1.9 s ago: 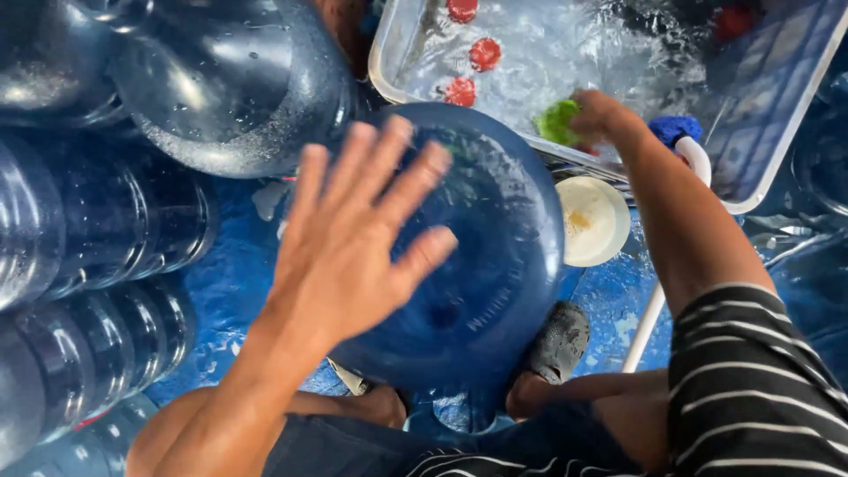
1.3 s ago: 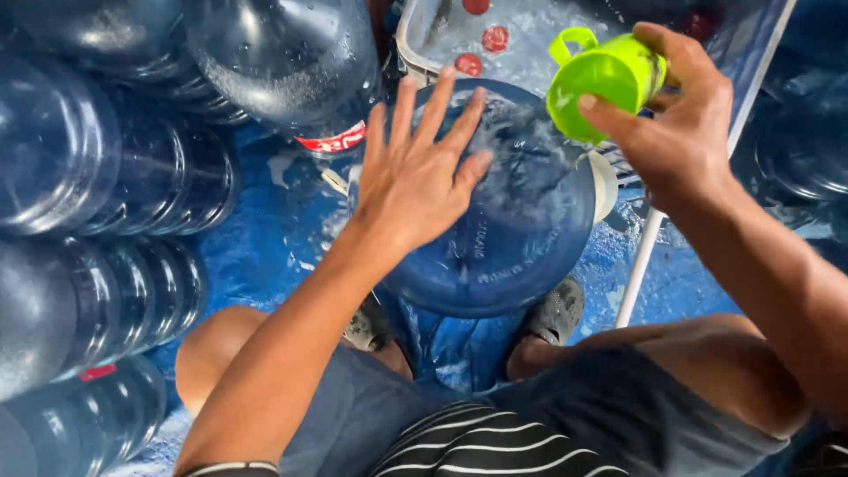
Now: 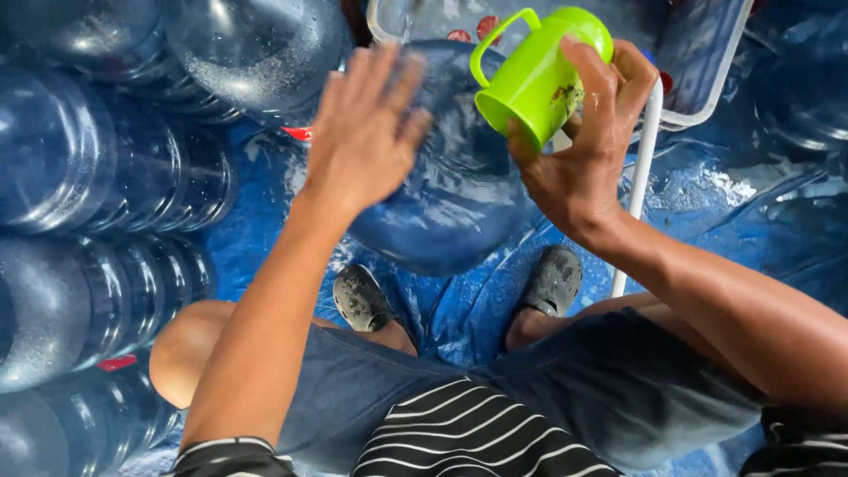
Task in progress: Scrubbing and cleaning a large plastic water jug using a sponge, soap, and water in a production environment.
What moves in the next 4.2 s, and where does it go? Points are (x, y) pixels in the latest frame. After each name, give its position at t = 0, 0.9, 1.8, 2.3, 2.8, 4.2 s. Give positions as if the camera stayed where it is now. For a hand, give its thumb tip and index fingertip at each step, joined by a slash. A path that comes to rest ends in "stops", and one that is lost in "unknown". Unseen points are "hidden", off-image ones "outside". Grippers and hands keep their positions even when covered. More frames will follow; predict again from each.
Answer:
large blue plastic water jug: (435, 162) (401, 128) (412, 159) (449, 183) (465, 184) (493, 205)
lime green plastic mug: (543, 77) (608, 22) (552, 45) (578, 82) (603, 74) (674, 45)
left hand: (434, 122)/(428, 68) (459, 164)/(441, 86) (449, 160)/(433, 81) (459, 143)/(431, 82) (383, 178)/(369, 117) (228, 165)/(274, 164)
right hand: (514, 119)/(565, 50) (587, 40)/outside (560, 65)/(547, 26) (567, 119)/(604, 23) (588, 102)/(655, 31) (631, 97)/(660, 43)

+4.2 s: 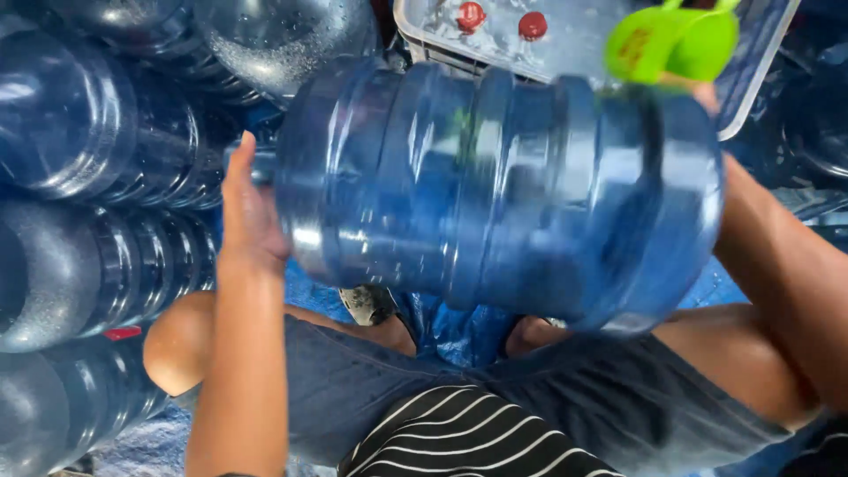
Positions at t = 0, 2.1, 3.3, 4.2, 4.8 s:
large blue plastic water jug: (490, 192) (464, 116) (459, 136) (472, 180) (465, 193)
lime green plastic mug: (672, 42) outside outside outside outside
long white-handled brush with blue head: (652, 222) (652, 222) (652, 222) (787, 164) (722, 181)
left hand: (240, 144)/(284, 146) (516, 65)/(517, 52) (521, 74)/(522, 54) (513, 166)/(519, 153) (427, 131)/(427, 62)
right hand: (629, 92)/(659, 40) outside outside (743, 151)/(754, 146) (599, 84)/(598, 88)

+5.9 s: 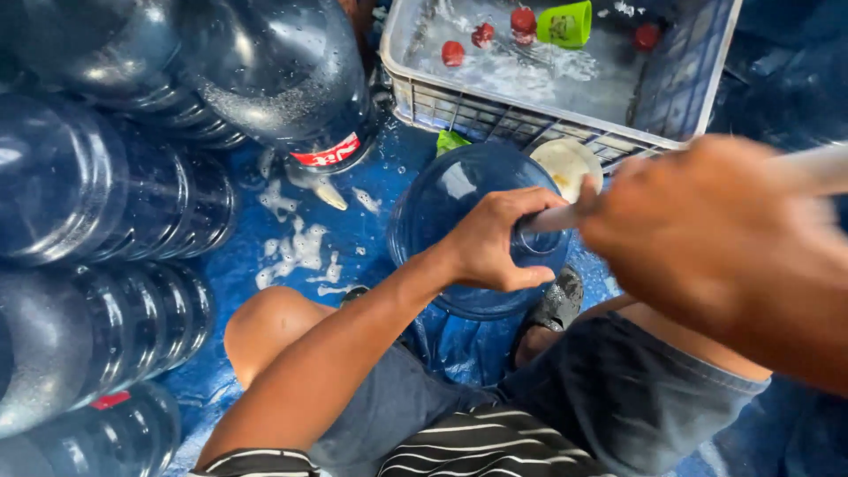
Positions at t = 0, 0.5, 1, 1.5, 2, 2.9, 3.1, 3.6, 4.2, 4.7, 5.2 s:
large blue plastic water jug: (474, 228) (478, 217) (491, 256) (478, 257) (478, 283) (475, 271) (469, 271) (471, 275) (476, 289) (469, 257) (472, 286)
long white-handled brush with blue head: (649, 199) (664, 218) (722, 263) (734, 276) (744, 266) (728, 294) (747, 258) (735, 258) (743, 260) (723, 259) (717, 282)
left hand: (544, 265)/(562, 211) (554, 226)/(564, 202) (567, 269)/(580, 248) (547, 275)/(570, 239) (550, 282)/(574, 254) (588, 297)/(612, 246) (559, 272)/(595, 210) (576, 289)/(578, 245) (582, 289)/(587, 228) (567, 271)/(563, 246) (563, 291)/(561, 259)
right hand: (637, 209)/(660, 210) (613, 185)/(593, 162) (629, 236)/(635, 222) (620, 254)/(619, 237) (626, 265)/(647, 279) (632, 277)/(654, 283) (633, 247)/(659, 245) (640, 261)/(662, 262) (650, 255)/(655, 259) (636, 258)/(651, 265) (618, 279)/(626, 293)

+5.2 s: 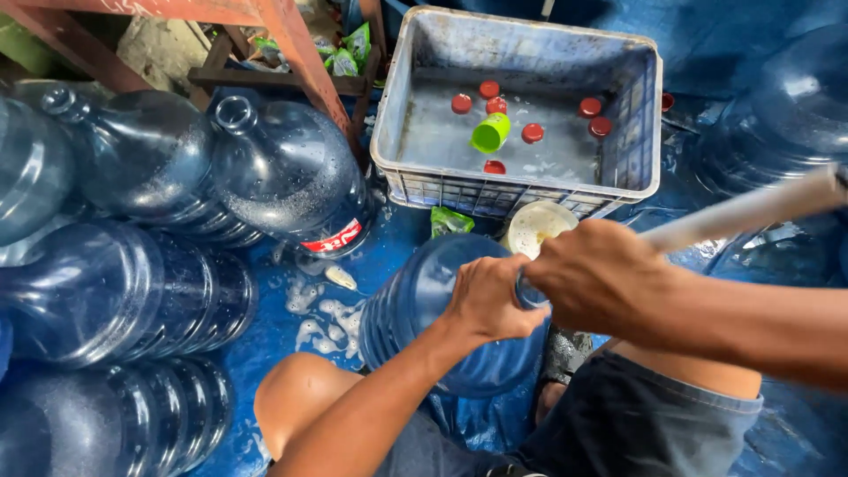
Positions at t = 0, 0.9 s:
large blue plastic water jug: (453, 315) (446, 274)
left hand: (533, 307)/(526, 280) (533, 276)/(523, 250)
right hand: (571, 284)/(581, 295) (548, 249)/(553, 250)

